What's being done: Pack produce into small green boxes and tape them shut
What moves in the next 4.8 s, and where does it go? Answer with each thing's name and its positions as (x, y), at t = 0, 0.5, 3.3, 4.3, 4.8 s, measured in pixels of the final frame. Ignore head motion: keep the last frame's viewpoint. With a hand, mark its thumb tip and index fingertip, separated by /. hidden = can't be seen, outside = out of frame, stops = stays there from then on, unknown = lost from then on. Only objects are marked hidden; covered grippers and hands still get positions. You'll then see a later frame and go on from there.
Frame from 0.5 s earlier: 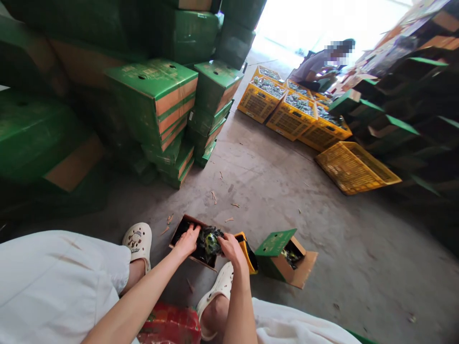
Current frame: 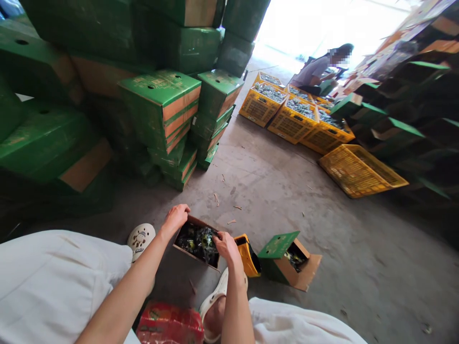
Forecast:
left hand: (184, 215)/(190, 213) (189, 233)/(192, 233) (187, 240)/(191, 235) (183, 225)/(188, 219) (195, 244)/(190, 225)
right hand: (215, 236)/(212, 242) (198, 232)/(195, 233) (206, 241)/(201, 235) (235, 255)/(235, 249) unknown

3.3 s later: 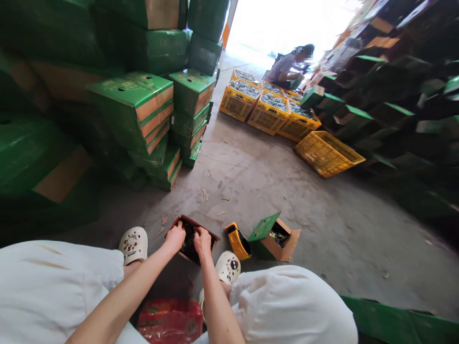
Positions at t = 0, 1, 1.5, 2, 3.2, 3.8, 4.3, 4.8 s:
small green cardboard box: (192, 240) (195, 240) (194, 241) (189, 232) (190, 229) (188, 229) (185, 230) (191, 232)
left hand: (179, 235)/(183, 230) (174, 221)/(179, 215) (188, 237)/(182, 222) (172, 227)/(172, 217) (176, 227)/(172, 217) (175, 230)/(172, 218) (174, 231)/(173, 216) (173, 235)/(181, 214)
right hand: (198, 233)/(193, 228) (225, 240)/(226, 236) unknown

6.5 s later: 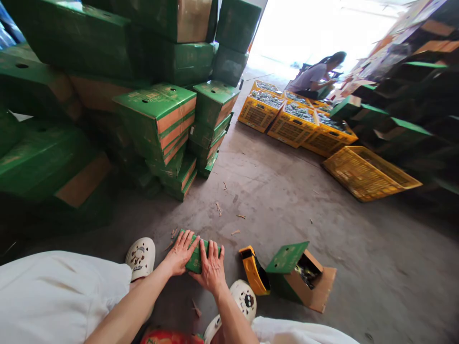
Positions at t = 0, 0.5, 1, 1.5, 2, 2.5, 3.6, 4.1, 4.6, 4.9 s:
yellow tape dispenser: (255, 270) (255, 270) (253, 270) (252, 268) (214, 241) (213, 241) (201, 243) (198, 242) stops
left hand: (184, 268)/(198, 238) (187, 259)/(198, 239) (185, 267)/(197, 241) (186, 266)/(197, 242) (187, 268)/(200, 239) (186, 269)/(199, 236) (187, 264)/(195, 235) (182, 225)/(183, 235) (186, 233)/(182, 236) (172, 230)/(172, 232)
right hand: (192, 269)/(201, 241) (191, 269)/(201, 240) (246, 258)/(254, 262) (248, 266)/(251, 270) (214, 233)/(222, 243) (212, 230)/(212, 240) (198, 241)/(207, 246) (197, 241)/(208, 244) stops

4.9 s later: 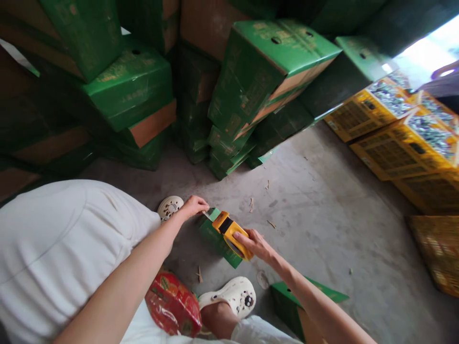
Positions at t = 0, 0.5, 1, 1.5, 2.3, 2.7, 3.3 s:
small green cardboard box: (221, 241) (221, 241) (221, 241) (221, 238) (230, 246) (230, 243) (233, 247)
yellow tape dispenser: (233, 236) (230, 237) (229, 236) (230, 236) (233, 238) (251, 256) (244, 255)
left hand: (209, 209)/(208, 211) (195, 204)/(197, 206) (196, 208)/(198, 210) (201, 215)/(203, 210) (203, 242)/(223, 214) (204, 242)/(223, 215) (210, 250)/(231, 223)
right hand: (233, 234)/(238, 245) (228, 233)/(238, 244) (226, 232)/(238, 243) (227, 233)/(238, 242) (227, 235)/(237, 243) (245, 252)/(256, 262) (235, 249)/(246, 258)

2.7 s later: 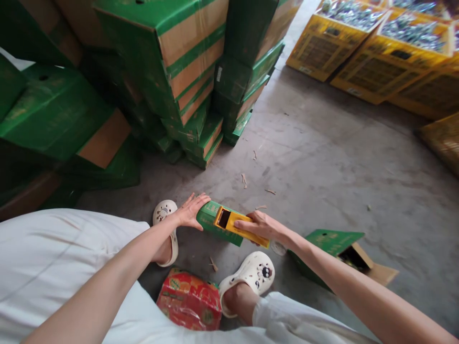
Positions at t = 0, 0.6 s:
left hand: (202, 231)/(212, 199) (212, 237)/(223, 204)

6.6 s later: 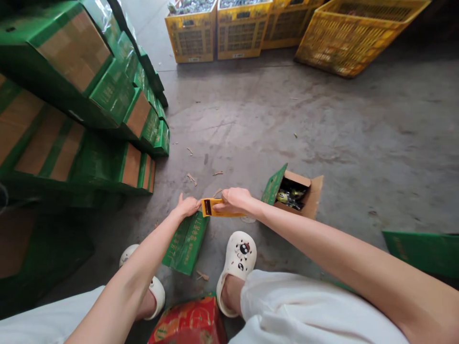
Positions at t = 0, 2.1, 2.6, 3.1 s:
yellow tape dispenser: (222, 207) (217, 249) stops
left hand: (200, 201)/(200, 204) (175, 220)/(177, 227) (180, 224)/(180, 218) (185, 245)/(177, 225)
right hand: (213, 207)/(224, 201) (211, 253)/(225, 255) (211, 250)/(224, 254) (208, 250)/(223, 254)

